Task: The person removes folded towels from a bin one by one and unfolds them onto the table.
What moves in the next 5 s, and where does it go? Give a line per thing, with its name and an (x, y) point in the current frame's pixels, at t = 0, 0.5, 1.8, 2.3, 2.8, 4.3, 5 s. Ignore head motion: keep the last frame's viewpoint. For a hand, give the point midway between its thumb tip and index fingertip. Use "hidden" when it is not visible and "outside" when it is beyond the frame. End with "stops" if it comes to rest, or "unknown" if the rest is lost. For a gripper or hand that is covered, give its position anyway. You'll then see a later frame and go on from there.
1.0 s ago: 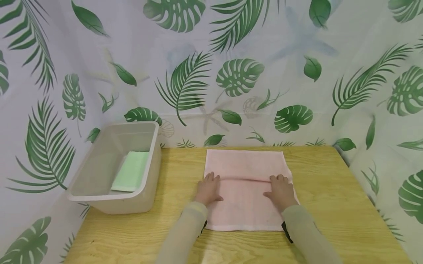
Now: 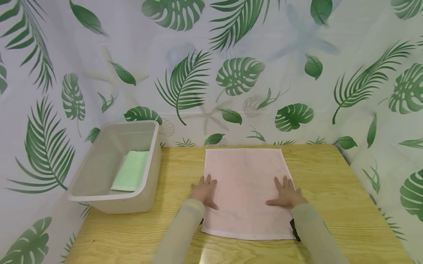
pink towel: (247, 190) (247, 190) (273, 190) (273, 190) (274, 190) (301, 188) (301, 189)
left hand: (223, 188) (221, 194) (240, 201) (238, 202) (242, 205) (266, 207) (267, 208)
right hand: (272, 185) (274, 196) (302, 197) (273, 184) (266, 185) (290, 181) (318, 189)

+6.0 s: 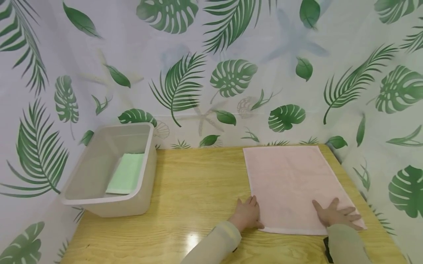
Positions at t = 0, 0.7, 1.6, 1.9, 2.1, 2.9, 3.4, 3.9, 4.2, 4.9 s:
white plastic bin: (114, 169) (114, 169) (114, 169) (114, 169) (114, 169) (114, 169) (114, 169) (118, 170) (122, 170) (129, 172)
folded green towel: (126, 174) (126, 174) (126, 174) (126, 174) (126, 174) (126, 174) (126, 174) (130, 174) (134, 174) (140, 176)
right hand: (322, 193) (321, 193) (322, 194) (321, 196) (317, 197) (315, 200) (315, 199) (318, 198) unknown

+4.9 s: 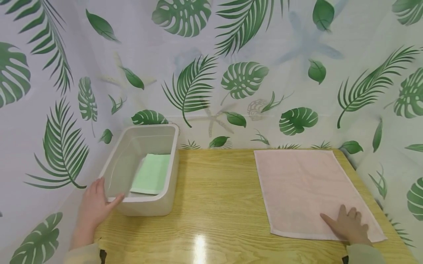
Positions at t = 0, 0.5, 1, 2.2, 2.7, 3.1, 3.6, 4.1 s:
white plastic bin: (141, 169) (142, 169) (142, 170) (172, 172) (188, 173) (201, 174) (207, 174) (207, 174)
folded green towel: (151, 174) (152, 174) (152, 173) (180, 177) (194, 177) (206, 178) (211, 179) (211, 179)
left hand: (128, 181) (132, 178) (135, 179) (165, 182) (181, 184) (195, 185) (200, 185) (196, 184)
right hand: (329, 204) (330, 204) (329, 205) (319, 189) (309, 174) (300, 162) (292, 159) unknown

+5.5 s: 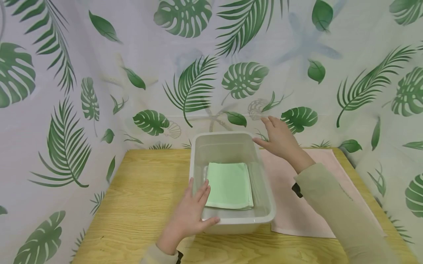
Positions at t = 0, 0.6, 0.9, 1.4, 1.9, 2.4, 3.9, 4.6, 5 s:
white plastic bin: (229, 181) (240, 186) (239, 186) (240, 186) (242, 188) (243, 190) hidden (244, 190) (245, 190)
folded green towel: (228, 185) (238, 190) (237, 190) (236, 190) (236, 193) (236, 193) (236, 194) (234, 192) (230, 182)
left hand: (221, 196) (232, 203) (231, 201) (225, 194) (227, 198) (229, 202) unknown
right hand: (261, 129) (240, 133) (234, 142) (229, 148) (226, 157) (227, 166) (220, 174) (221, 170) (224, 163)

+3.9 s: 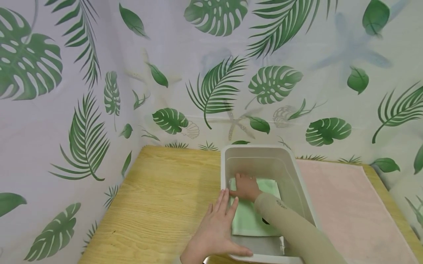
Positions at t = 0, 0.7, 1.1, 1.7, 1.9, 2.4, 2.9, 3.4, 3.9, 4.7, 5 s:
white plastic bin: hidden (266, 205) (267, 205) (269, 204) (269, 205) (270, 205) (263, 202) (255, 200) (229, 194) (208, 191) (207, 190)
folded green towel: (256, 207) (254, 205) (253, 195) (259, 185) (260, 180) (264, 171) (290, 162) (317, 157) (319, 164) (304, 179) (303, 183)
right hand: (237, 180) (238, 176) (242, 170) (251, 157) (253, 152) (258, 138) (283, 124) (307, 117) (309, 129) (296, 146) (295, 151)

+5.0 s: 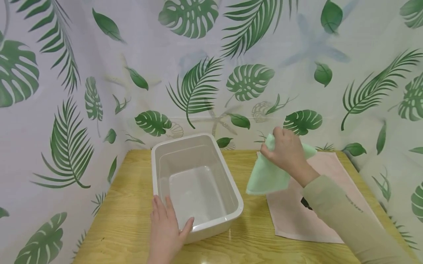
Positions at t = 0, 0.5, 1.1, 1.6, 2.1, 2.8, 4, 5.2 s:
white plastic bin: (193, 186) (188, 185) (166, 181) (149, 179) (137, 175) (128, 172) stops
folded green towel: (274, 166) (270, 170) (266, 173) (262, 177) (257, 183) (247, 206) (234, 198) (235, 197)
left hand: (189, 201) (187, 200) (162, 194) (145, 190) (132, 184) (118, 181) (109, 181) (168, 171)
right hand: (272, 142) (268, 144) (264, 147) (259, 151) (254, 158) (239, 177) (226, 176) (256, 183)

